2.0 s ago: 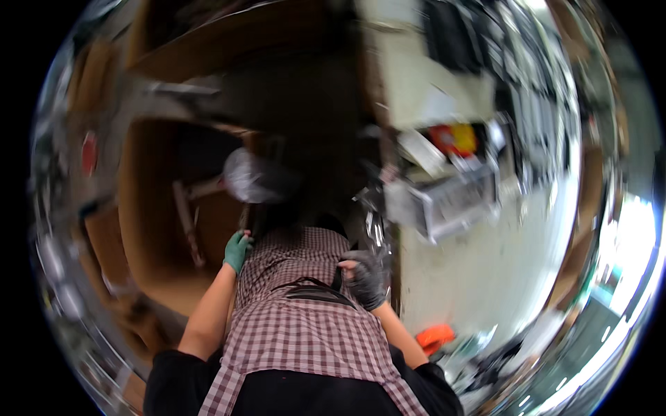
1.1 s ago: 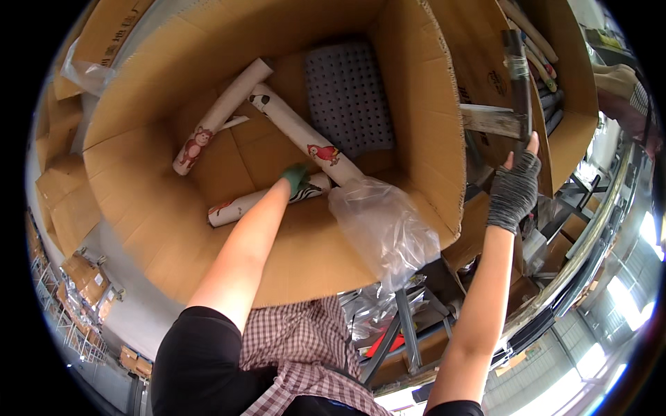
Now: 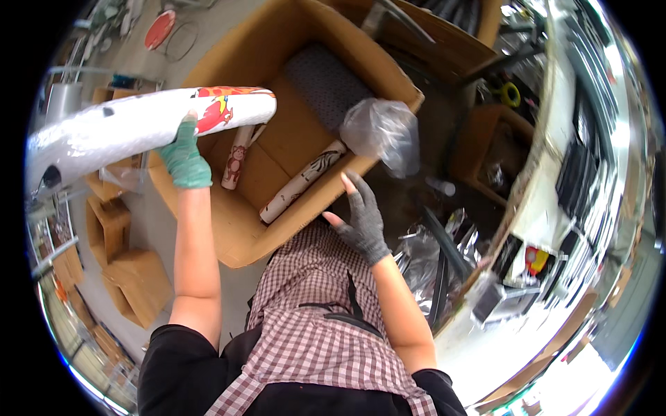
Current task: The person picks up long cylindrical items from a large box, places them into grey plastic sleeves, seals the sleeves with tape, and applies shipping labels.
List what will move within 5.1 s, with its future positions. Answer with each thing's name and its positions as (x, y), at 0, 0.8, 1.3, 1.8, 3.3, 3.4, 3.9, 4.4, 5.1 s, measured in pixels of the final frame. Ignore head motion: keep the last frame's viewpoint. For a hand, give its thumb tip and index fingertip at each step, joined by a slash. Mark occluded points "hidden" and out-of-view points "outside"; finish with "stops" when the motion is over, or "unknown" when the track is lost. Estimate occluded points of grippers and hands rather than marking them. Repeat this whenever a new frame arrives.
white rolled mat with red parrot print: (156, 118) (415, 353) (407, 307) (294, 190) (417, 278) hidden hidden hidden hidden
pink rolled mat with monkey print: (242, 142) (242, 142) (242, 142) (242, 142) (562, 203) (563, 317) (454, 367) (454, 372) (463, 385)
grey plastic mailing sleeve: hidden hidden hidden hidden hidden hidden (578, 263) (575, 262) (551, 375)
left hand: (192, 111)/(162, 108) (397, 407)/(494, 295) (423, 246)/(462, 218) (273, 189)/(291, 189) (466, 306)/(474, 242) (510, 349)/(516, 311) (558, 239)/(560, 238) (558, 235)/(558, 231) (546, 389)/(543, 399)
right hand: (327, 215)/(345, 175) (401, 385)/(414, 337) (404, 380)/(408, 323) (317, 257)/(324, 210) (405, 331)/(464, 279) (447, 362)/(489, 334) (420, 354)/(444, 368) (431, 364)/(448, 378) (564, 313)/(566, 288)

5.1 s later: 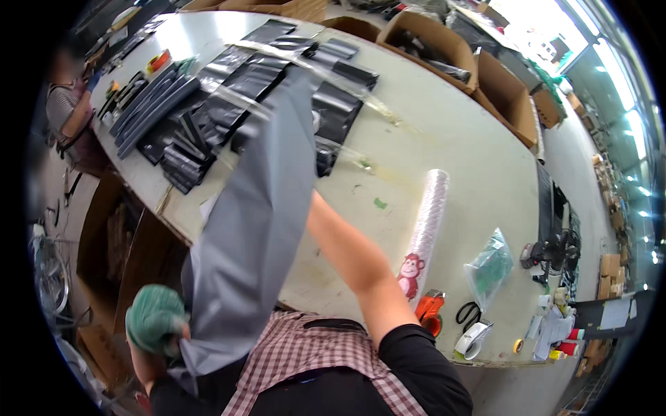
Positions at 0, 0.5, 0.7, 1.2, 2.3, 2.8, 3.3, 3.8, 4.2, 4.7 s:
pink rolled mat with monkey print: (425, 237) (425, 237) (425, 237) (425, 237) (391, 333) (364, 273) (371, 266) (360, 250) (357, 249) (354, 277)
grey plastic mailing sleeve: (260, 224) (395, 224) (408, 251) (367, 223) (413, 196) (400, 154) (386, 202) (380, 191) (376, 194) (377, 211)
left hand: (186, 314)/(191, 320) (298, 250)/(304, 246) (310, 291)/(318, 291) (326, 304)/(338, 298) (393, 244)/(402, 241) (366, 214)/(368, 207) (346, 278)/(345, 269) (339, 245)/(339, 238) (336, 247)/(334, 244) (328, 275)/(328, 269)
right hand: (287, 141)/(264, 145) (394, 266)/(386, 261) (424, 249)/(411, 242) (383, 148)/(390, 134) (374, 369)/(402, 339) (392, 255)/(406, 246) (379, 301)/(384, 291) (370, 255)/(368, 249) (370, 253)/(365, 248) (367, 276)/(369, 276)

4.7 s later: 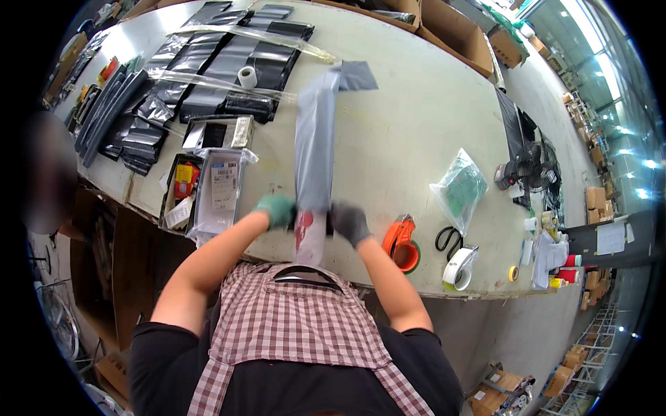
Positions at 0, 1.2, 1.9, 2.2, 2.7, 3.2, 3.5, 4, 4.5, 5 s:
grey plastic mailing sleeve: (315, 135) (324, 126) (324, 129) (322, 126) (330, 124) (330, 124) (330, 124) (333, 123) (339, 127) (345, 123)
left hand: (289, 219)/(288, 214) (244, 248)/(246, 241) (121, 334)/(122, 322) (161, 216)/(156, 203) (186, 219)/(184, 209) (186, 217)/(183, 213) (186, 206)/(182, 203) (307, 202)/(313, 186) (301, 206)/(316, 185) (299, 203)/(316, 187)
right hand: (329, 213)/(332, 214) (342, 234)/(346, 231) (333, 194)/(330, 191) (326, 212)/(323, 210) (322, 226)/(319, 225) (314, 235)/(311, 233) (307, 232)/(303, 234) (321, 209)/(317, 214) (437, 223)/(438, 217) (460, 211)/(466, 208)

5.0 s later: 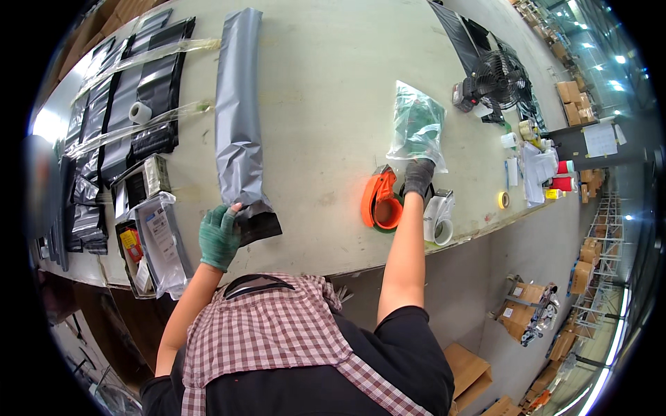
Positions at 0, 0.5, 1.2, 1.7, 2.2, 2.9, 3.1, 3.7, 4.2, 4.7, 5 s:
grey plastic mailing sleeve: (237, 120) (230, 132) (231, 132) (229, 139) (233, 147) (230, 144) (234, 139) (231, 160) (249, 174) (232, 173) (229, 172)
left hand: (232, 223)/(237, 203) (234, 223)/(232, 216) (230, 235)/(212, 203) (272, 231)/(268, 226) (252, 287)/(248, 284) (276, 240)/(272, 237) (236, 317)/(233, 312) (261, 228)/(266, 208) (248, 209)/(238, 206) (263, 251)/(256, 230) (177, 251)/(174, 242)
right hand: (419, 153)/(425, 147) (369, 196)/(368, 193) (246, 216)/(245, 211) (272, 219)/(275, 229) (281, 218)/(282, 224) (278, 216)/(286, 226) (288, 215)/(282, 205) (272, 250)/(263, 248) (288, 202)/(296, 212) (255, 214)/(259, 180) (240, 208)/(249, 169)

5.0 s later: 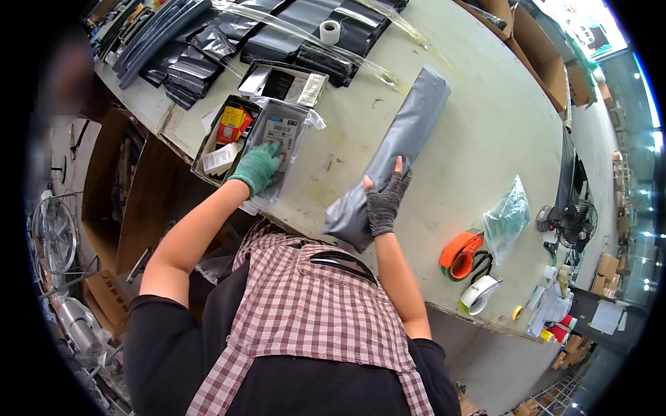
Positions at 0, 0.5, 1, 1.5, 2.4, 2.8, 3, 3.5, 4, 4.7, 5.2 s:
grey plastic mailing sleeve: (400, 151) (399, 145) (411, 149) (411, 149) (411, 149) (411, 149) (411, 149) (411, 149) (404, 160) (392, 239) (370, 214)
white shipping label with blue logo: (277, 140) (279, 136) (356, 182) (396, 179) (386, 199) (426, 149) (465, 145) (409, 142) (400, 146) (382, 214) (384, 199)
label backing paper: hidden hidden hidden hidden (358, 206) (231, 251) (215, 281) hidden hidden hidden hidden
orange tape dispenser: (461, 255) (461, 255) (461, 255) (461, 255) (461, 255) (461, 255) (461, 255) (461, 255) (461, 255) (341, 295) (376, 292)
left hand: (274, 165)/(279, 156) (277, 161)/(271, 156) (338, 205)/(338, 199) (354, 208)/(351, 210) (336, 212)/(329, 214) (212, 262)/(212, 264) (205, 283)/(204, 284) (223, 253)/(212, 251) (349, 219)/(362, 171) (319, 255)/(326, 264) (303, 240)/(304, 242)
right hand: (367, 180)/(401, 159) (344, 199)/(344, 189) (360, 187)/(347, 184) (377, 196)/(377, 193) (416, 203)/(406, 208) (444, 167)/(438, 164) (475, 157)/(467, 156) (369, 146)/(389, 134) (424, 253)/(431, 256) (355, 324)/(356, 300) (386, 302)/(388, 301)

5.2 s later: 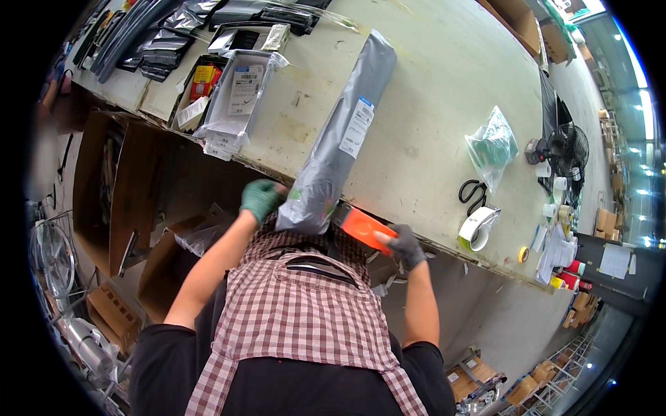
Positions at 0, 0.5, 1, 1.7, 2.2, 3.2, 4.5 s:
white rolled mat with red parrot print: hidden hidden hidden hidden hidden (210, 276) (176, 324)
grey plastic mailing sleeve: (341, 135) (309, 121) (303, 119) (332, 128) (374, 181) hidden hidden
white shipping label with blue logo: (357, 127) (309, 106) hidden hidden hidden hidden hidden
orange tape dispenser: (364, 228) (309, 209) (345, 230) (422, 161) (422, 161) hidden hidden
left hand: (280, 184)/(282, 188) (250, 192)/(239, 183) (281, 219)/(263, 189) (316, 221)/(325, 205) (338, 173)/(365, 187) (240, 304)/(247, 305) (191, 336)/(192, 317)
right hand: (376, 237)/(379, 240) (313, 217)/(327, 213) (348, 232)/(359, 233) (370, 191)/(393, 177) (392, 296)/(378, 261) (254, 237)/(251, 241) (195, 316)/(185, 297)

